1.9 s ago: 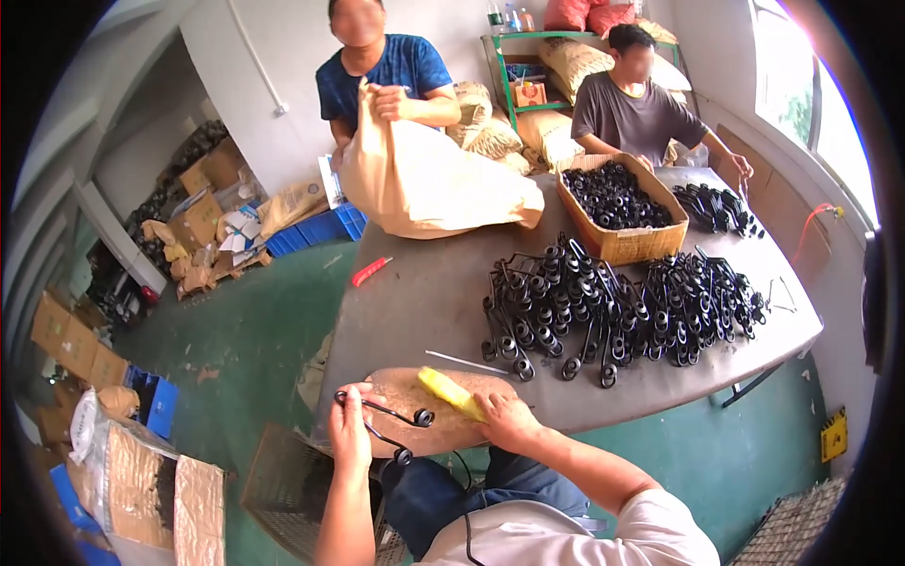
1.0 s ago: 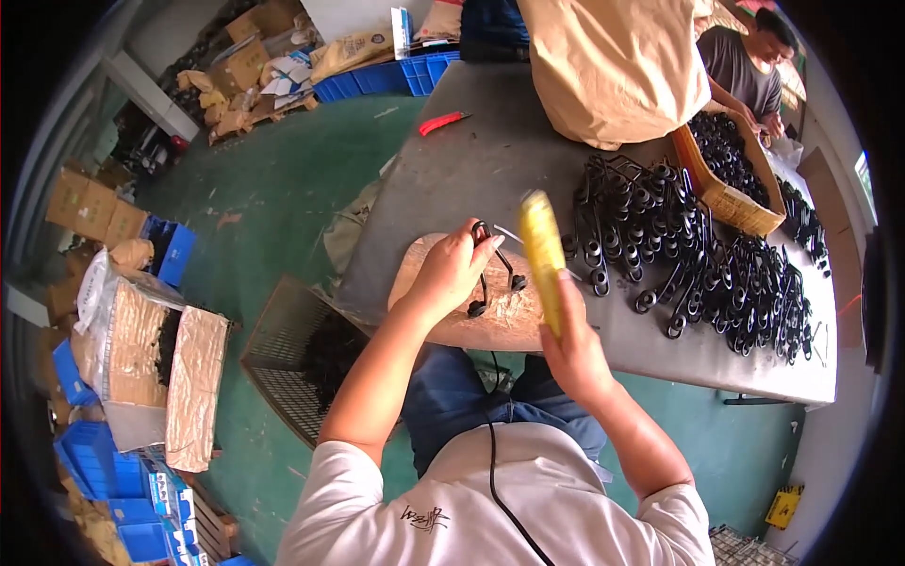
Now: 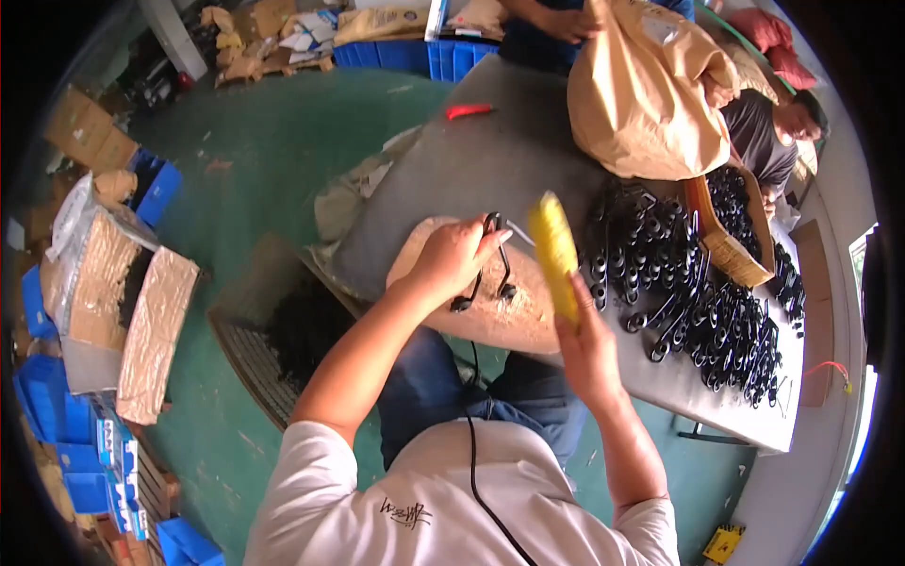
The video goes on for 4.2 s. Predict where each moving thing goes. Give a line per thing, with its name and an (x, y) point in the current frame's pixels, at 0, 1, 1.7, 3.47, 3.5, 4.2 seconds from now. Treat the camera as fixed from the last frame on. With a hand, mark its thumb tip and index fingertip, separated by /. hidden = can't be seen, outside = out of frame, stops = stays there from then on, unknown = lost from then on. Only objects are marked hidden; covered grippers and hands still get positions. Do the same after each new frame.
yellow tape-wrapped beating bar: (556, 258) (517, 294) (604, 254) (533, 304) stops
left hand: (502, 237)/(482, 237) (510, 231)/(487, 234) (490, 265)/(470, 262) (431, 302)/(423, 277) (433, 303)/(425, 278) (545, 259)/(539, 238)
right hand: (563, 322)/(576, 274) (534, 329)/(542, 280) (590, 328)/(618, 273) (630, 258)/(643, 254) (627, 264)/(640, 259) (628, 313)/(631, 306)

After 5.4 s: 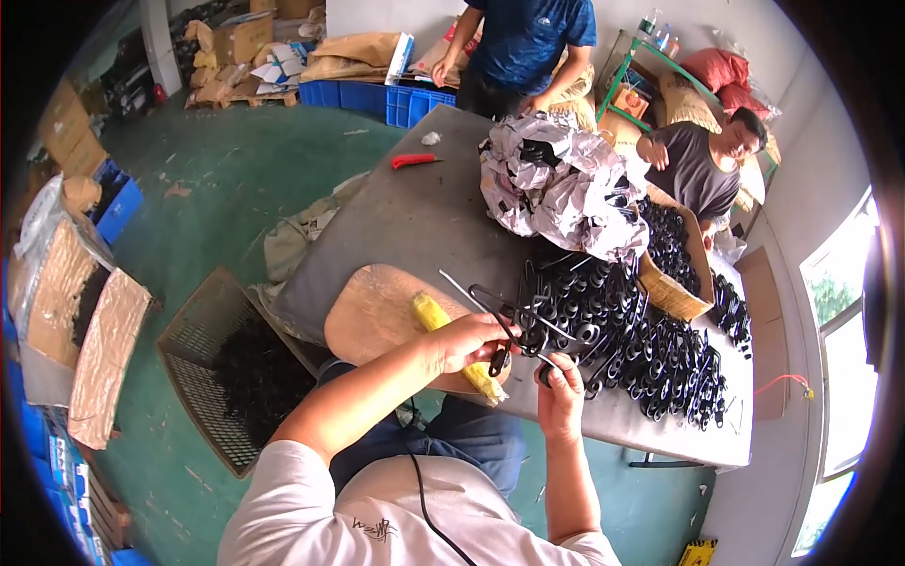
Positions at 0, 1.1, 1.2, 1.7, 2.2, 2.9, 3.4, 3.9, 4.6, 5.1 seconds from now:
yellow tape-wrapped beating bar: (457, 347) (457, 347) (457, 347) (457, 347) (453, 337) (577, 348) (518, 357) (505, 364) (470, 361) (470, 361)
black bent wire part with rollers: (498, 325) (488, 325) (488, 325) (462, 325) (392, 302) (474, 318) (473, 321) (490, 331) (189, 321) hidden
black bent wire part with rollers: (544, 344) (513, 336) (515, 338) (638, 327) hidden hidden hidden hidden hidden hidden
left hand: (513, 327)/(518, 329) (501, 333)/(498, 333) (500, 338)/(497, 338) (471, 339)/(464, 317) (395, 279)/(407, 282) (480, 315)/(470, 309) (480, 312)/(475, 313) (498, 342)/(483, 333) (198, 316)/(190, 313) (486, 349)/(471, 313)
right hand: (551, 374)/(550, 359) (507, 360)/(521, 347) (512, 358)/(525, 344) (616, 349)/(637, 334) (467, 380)/(481, 348) (548, 415)/(586, 378) (517, 411)/(539, 371) (505, 416)/(527, 377) (597, 369)/(616, 362) (604, 367)/(619, 354)

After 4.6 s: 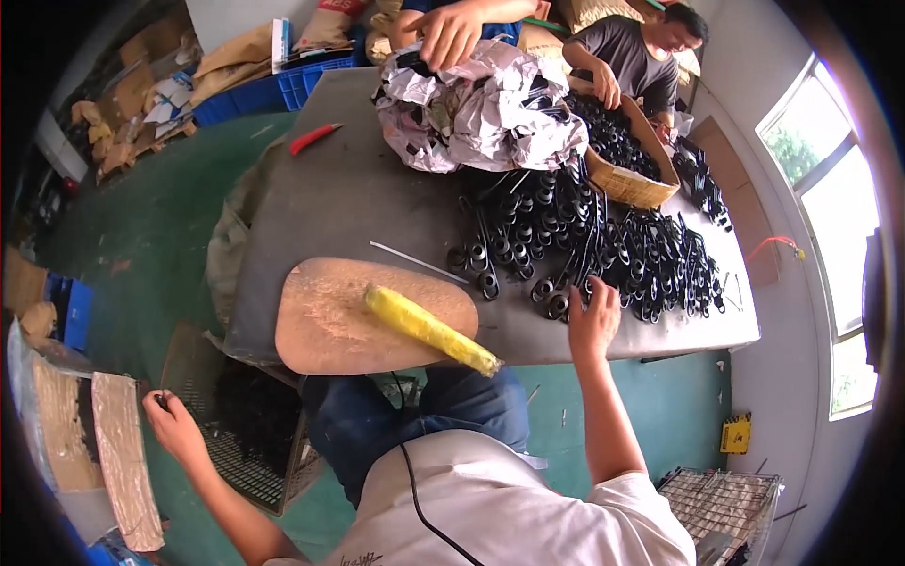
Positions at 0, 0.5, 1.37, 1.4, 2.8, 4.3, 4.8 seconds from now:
yellow tape-wrapped beating bar: (428, 330) (428, 330) (487, 337) (493, 340) (466, 301) (466, 319) (521, 347)
black bent wire part with rollers: (571, 276) (561, 290) (367, 289) (376, 292) (413, 323) hidden hidden
black bent wire part with rollers: hidden hidden hidden hidden hidden (467, 288) (435, 260)
left hand: (166, 392)/(160, 391) (435, 320)/(409, 284) (392, 268)/(389, 263) (394, 268)/(390, 264) (419, 320)/(403, 318) (440, 286)/(440, 292) (439, 251)/(432, 251)
right hand: (575, 290)/(593, 277) (580, 289)/(592, 270) (506, 358)/(499, 341) (507, 365)/(502, 341) (479, 352)/(480, 304) (487, 325)/(499, 289) (535, 349)/(519, 345)

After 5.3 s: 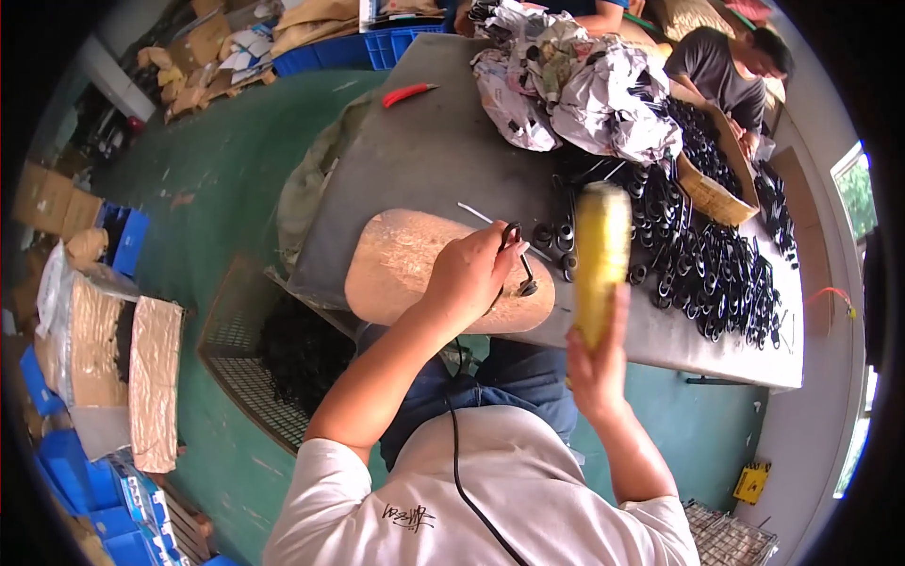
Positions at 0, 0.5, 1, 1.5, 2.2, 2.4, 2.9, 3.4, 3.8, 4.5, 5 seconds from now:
yellow tape-wrapped beating bar: (598, 276) (621, 279) (555, 291) (526, 314) (526, 314) (526, 314) (526, 314) (526, 314) (526, 314) (526, 314) (520, 304)
black bent wire part with rollers: (516, 260) (525, 283) (513, 286) (209, 342) hidden hidden hidden hidden hidden hidden hidden
black bent wire part with rollers: hidden hidden hidden hidden (576, 213) (576, 235) (556, 238) (551, 247) stops
black bent wire part with rollers: hidden hidden hidden hidden hidden hidden hidden hidden (574, 223) (553, 148) (420, 279)
left hand: (520, 247)/(503, 246) (532, 281)/(520, 273) (509, 282)/(504, 275) (204, 330)/(203, 325) (404, 320)/(393, 298) (436, 327)/(429, 305) (450, 325)/(445, 302) (501, 304)/(497, 279) (507, 310)/(503, 284) (487, 278)/(465, 232) (407, 249)/(427, 242)
right hand: (582, 334)/(623, 285) (601, 341)/(629, 284) (559, 341)/(569, 295) (556, 272)/(566, 250) (573, 224)/(589, 204) (578, 250)/(584, 235) (567, 237)/(570, 230) (578, 244)/(581, 239) (555, 207)/(558, 208) (565, 182)/(559, 147) (550, 346)/(560, 302)

